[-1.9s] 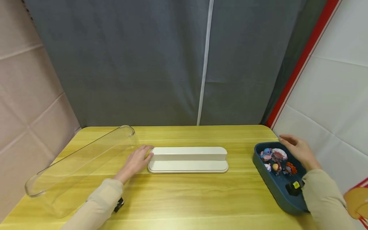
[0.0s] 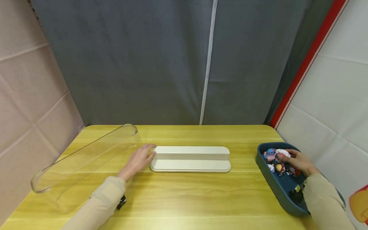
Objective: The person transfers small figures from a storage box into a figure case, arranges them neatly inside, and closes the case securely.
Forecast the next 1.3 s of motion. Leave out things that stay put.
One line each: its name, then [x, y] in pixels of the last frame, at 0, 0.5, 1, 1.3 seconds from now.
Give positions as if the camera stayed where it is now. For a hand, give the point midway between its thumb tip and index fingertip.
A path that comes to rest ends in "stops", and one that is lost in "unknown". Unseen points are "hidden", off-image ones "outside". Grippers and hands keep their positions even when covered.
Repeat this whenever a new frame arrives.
pink figurine with white hat: [282, 155] [283, 154] [286, 150] [285, 145]
right hand: [285, 156] [286, 156] [288, 149] [287, 144]

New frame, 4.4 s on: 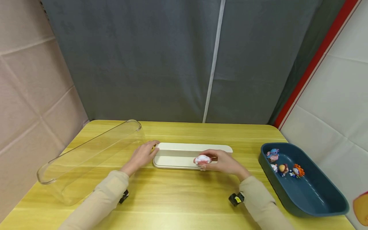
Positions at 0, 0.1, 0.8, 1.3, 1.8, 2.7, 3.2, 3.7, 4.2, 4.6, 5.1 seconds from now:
pink figurine with white hat: [202, 161] [200, 160] [187, 156] [181, 154] [174, 156] [170, 156] stops
right hand: [201, 162] [198, 163] [185, 158] [178, 156] [172, 156] [168, 157] [167, 156] [167, 156] [172, 154] [184, 153] [199, 156]

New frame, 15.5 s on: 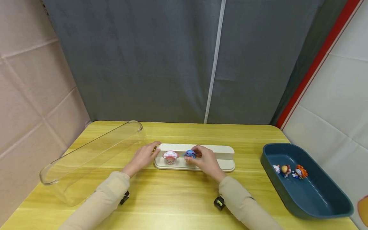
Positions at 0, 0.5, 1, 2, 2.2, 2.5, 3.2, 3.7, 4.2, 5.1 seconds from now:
right hand: [187, 157] [186, 156] [186, 156] [189, 155] [193, 155] [201, 154] [220, 151] [237, 147] [255, 149] [280, 151]

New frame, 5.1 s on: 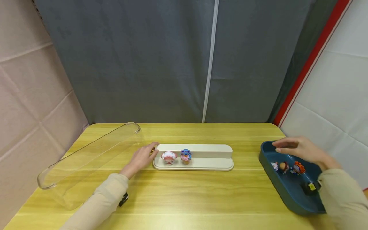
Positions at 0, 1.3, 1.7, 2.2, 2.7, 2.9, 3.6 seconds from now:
small white and blue figurine: [275, 165] [275, 165] [275, 165] [275, 162] [277, 153] [276, 150] hidden
right hand: [277, 148] [275, 166] [274, 167] [275, 162] [278, 152] [277, 149] unknown

